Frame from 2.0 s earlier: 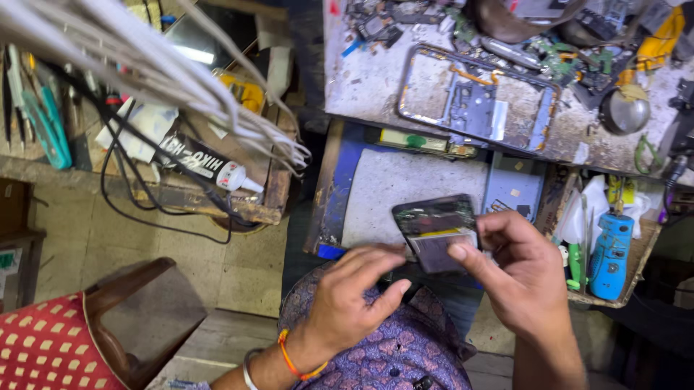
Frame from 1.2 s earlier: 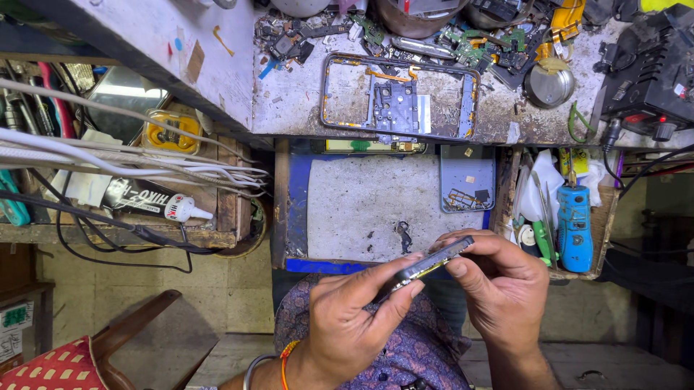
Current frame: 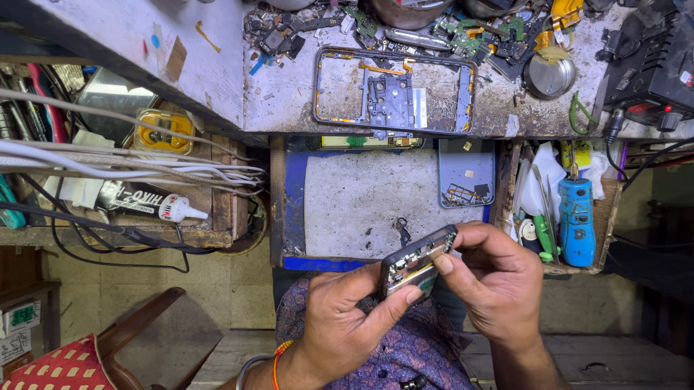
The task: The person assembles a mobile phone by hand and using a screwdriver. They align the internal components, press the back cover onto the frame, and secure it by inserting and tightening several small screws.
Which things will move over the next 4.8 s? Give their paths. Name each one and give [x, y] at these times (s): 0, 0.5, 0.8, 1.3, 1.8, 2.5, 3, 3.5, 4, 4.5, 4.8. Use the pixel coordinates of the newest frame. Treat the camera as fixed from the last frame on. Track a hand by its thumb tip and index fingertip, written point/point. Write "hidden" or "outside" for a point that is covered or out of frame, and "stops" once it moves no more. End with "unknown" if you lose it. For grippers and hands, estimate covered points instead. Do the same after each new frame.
opened smartphone body with exposed battery: [415, 266] [375, 268] [338, 266] [336, 271] [343, 251] [327, 244] [347, 268] [358, 253] [300, 266] [340, 254] [358, 260]
hollow blue-grey phone frame: [395, 91] [395, 91] [395, 91] [395, 91] [395, 91] [395, 91] [397, 75] [405, 49] [390, 193] [372, 199] [372, 199]
black and silver motherboard cover plate: [394, 102] [394, 102] [394, 102] [394, 102] [394, 102] [394, 102] [394, 102] [394, 102] [394, 102] [394, 102] [408, 92]
left hand: [414, 294]/[412, 269] [384, 262]/[380, 244] [348, 258]/[341, 248] [350, 262]/[342, 251] [346, 234]/[342, 227] [330, 230]/[323, 217] [354, 252]/[350, 241] [358, 248]/[353, 216] [291, 268]/[290, 243] [335, 255]/[333, 226] [357, 259]/[360, 234]
right hand: [442, 257]/[448, 241] [435, 308]/[427, 321] [373, 278]/[362, 257] [363, 260]/[358, 244] [364, 271]/[359, 252] [423, 313]/[416, 288] [418, 121]/[422, 96] [433, 91]/[440, 78] [417, 224]/[422, 219] [414, 166]/[419, 136] [400, 137]/[394, 92]

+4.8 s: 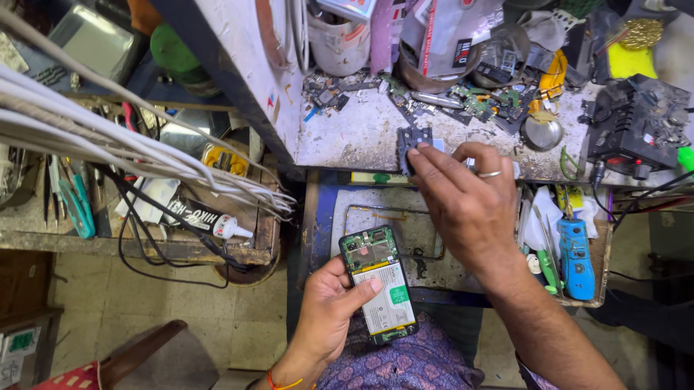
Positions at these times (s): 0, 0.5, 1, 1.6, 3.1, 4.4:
opened smartphone body with exposed battery: [378, 285] [375, 277] [397, 279] [400, 286] [407, 304] [403, 302]
black and silver motherboard cover plate: [419, 149] [455, 164] [403, 263] [403, 263] [408, 279] [400, 263]
left hand: [378, 284]/[379, 262] [374, 277]/[371, 249] [374, 278]/[390, 256] [384, 271]/[399, 278] [408, 297]/[406, 280] [362, 263]/[387, 274]
right hand: [415, 181]/[411, 149] [478, 155]/[480, 141] [424, 262]/[430, 241] [422, 265]/[432, 241] [430, 281]/[426, 261] [415, 296]/[418, 262]

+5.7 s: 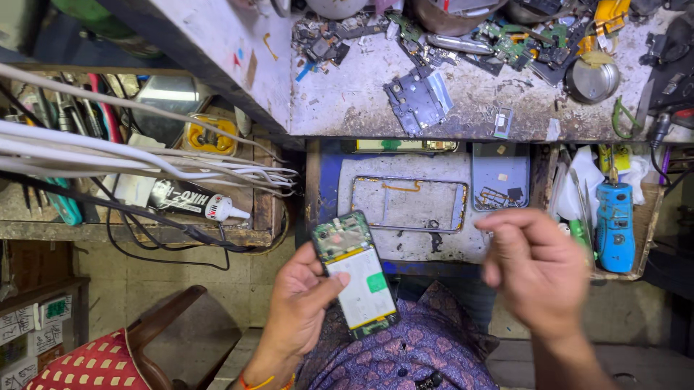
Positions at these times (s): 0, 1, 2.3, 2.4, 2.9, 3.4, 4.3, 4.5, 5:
opened smartphone body with exposed battery: [356, 275] [384, 254] [439, 269] [441, 270] [443, 265] [442, 262] [416, 242] [380, 239] [369, 241]
hollow blue-grey phone frame: [409, 205] [435, 255] [396, 308] [399, 310] [406, 310] [406, 309] [377, 296] [339, 285] [328, 283]
black and silver motherboard cover plate: [418, 101] [418, 101] [418, 101] [418, 101] [418, 101] [418, 101] [418, 101] [418, 101] [452, 67]
left hand: [348, 277]/[347, 242] [368, 265]/[371, 229] [429, 277]/[434, 248] [431, 282]/[442, 255] [430, 284]/[433, 252] [429, 282]/[433, 242] [401, 264]/[407, 229] [371, 242]/[375, 217] [361, 243]/[362, 218]
right hand: [489, 229]/[480, 222] [491, 271]/[472, 276] [438, 267]/[467, 209] [432, 270]/[448, 218] [427, 270]/[437, 229] [429, 269]/[439, 229] [404, 246]/[412, 208] [420, 180]/[449, 138] [459, 95]/[465, 86]

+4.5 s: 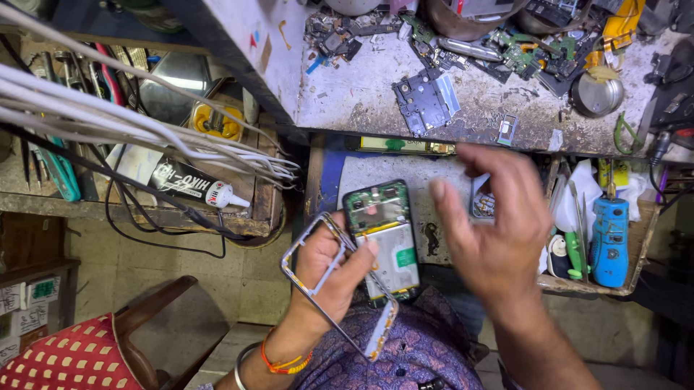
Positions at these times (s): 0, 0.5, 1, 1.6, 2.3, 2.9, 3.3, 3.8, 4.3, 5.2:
opened smartphone body with exposed battery: [383, 242] [372, 243] [407, 255] [416, 263] [418, 268] [420, 267] [420, 256] [418, 242] [424, 249] [437, 273]
hollow blue-grey phone frame: [339, 286] [330, 283] [359, 293] [368, 297] [376, 295] [374, 292] [379, 285] [409, 275] [420, 256] [438, 275]
black and silver motherboard cover plate: [425, 102] [473, 74] [415, 233] [420, 235] [420, 238] [421, 234] [418, 225] [416, 209] [420, 217] [443, 245]
left hand: [374, 245]/[379, 219] [363, 244]/[366, 219] [392, 259]/[404, 239] [403, 247]/[417, 247] [413, 248]/[422, 238] [412, 246]/[423, 239] [412, 238]/[417, 231] [410, 225]/[412, 220] [414, 242]/[420, 220] [412, 243]/[435, 251]
right hand: [428, 185]/[461, 145] [476, 103]/[483, 94] [439, 227]/[450, 208] [438, 226]/[454, 208] [441, 240]/[438, 230] [451, 245]/[465, 207] [446, 266]/[484, 243] [421, 320]/[454, 283] [451, 286]/[464, 280] [476, 252]/[481, 221]

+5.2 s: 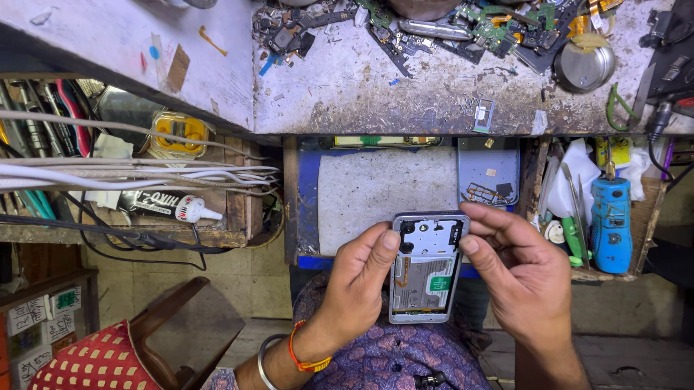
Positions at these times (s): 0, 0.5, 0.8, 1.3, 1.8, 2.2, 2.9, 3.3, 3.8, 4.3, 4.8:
opened smartphone body with exposed battery: [424, 266] [427, 277] [426, 282] [438, 264] [434, 245] [444, 258] [441, 251] stops
hollow blue-grey phone frame: [425, 269] [428, 276] [427, 280] [439, 265] [436, 245] [446, 260] [442, 253] stops
black and silver motherboard cover plate: [429, 236] [431, 270] [430, 280] hidden hidden hidden [453, 248] [448, 249] hidden hidden hidden
left hand: [392, 238]/[421, 243] [398, 269]/[419, 254] [397, 280]/[425, 262] [416, 287]/[414, 244] [465, 288]/[458, 247] [448, 287]/[412, 211] [433, 265]/[431, 244] [437, 268]/[436, 237] [448, 287]/[451, 262] [451, 285]/[450, 265] [458, 293]/[463, 265]
right hand: [467, 242]/[473, 207] [474, 269]/[474, 248] [469, 279]/[467, 261] [465, 260]/[486, 242] [447, 283]/[467, 233] [458, 278]/[458, 241] [442, 266]/[460, 235] [458, 264]/[473, 243] [458, 277]/[472, 258] [461, 275]/[470, 261] [467, 274]/[480, 261]

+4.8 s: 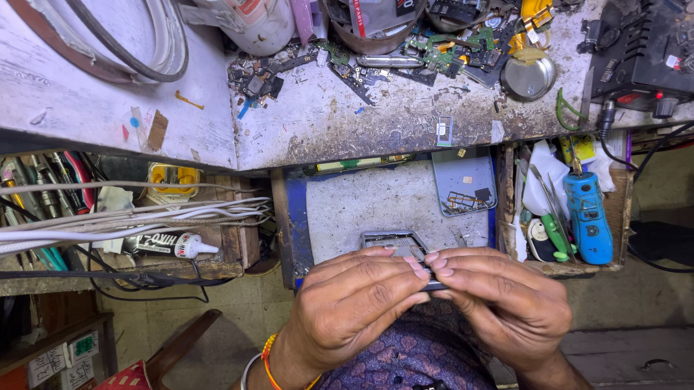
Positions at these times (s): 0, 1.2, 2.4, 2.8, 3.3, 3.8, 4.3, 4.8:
opened smartphone body with exposed battery: [407, 265] [403, 267] [427, 254] [432, 256] [439, 263] [397, 252] [395, 263] [397, 265]
hollow blue-grey phone frame: [407, 265] [403, 267] [427, 254] [432, 256] [439, 263] [397, 252] [395, 263] [397, 265]
black and silver motherboard cover plate: hidden hidden [462, 256] [450, 262] [474, 272] [439, 253] [442, 277] [446, 276]
left hand: [426, 300]/[422, 274] [418, 295]/[418, 275] [439, 287]/[443, 264] [451, 275]/[444, 230] [442, 277]/[453, 260] [409, 273]/[414, 247] [405, 295]/[415, 271] [408, 298]/[417, 280]
right hand: [439, 282]/[447, 268] [442, 288]/[440, 273] [466, 260]/[477, 240] [466, 265]/[474, 244] [486, 274]/[494, 262] [447, 270]/[451, 253] [462, 278]/[442, 234] [460, 275]/[449, 223]

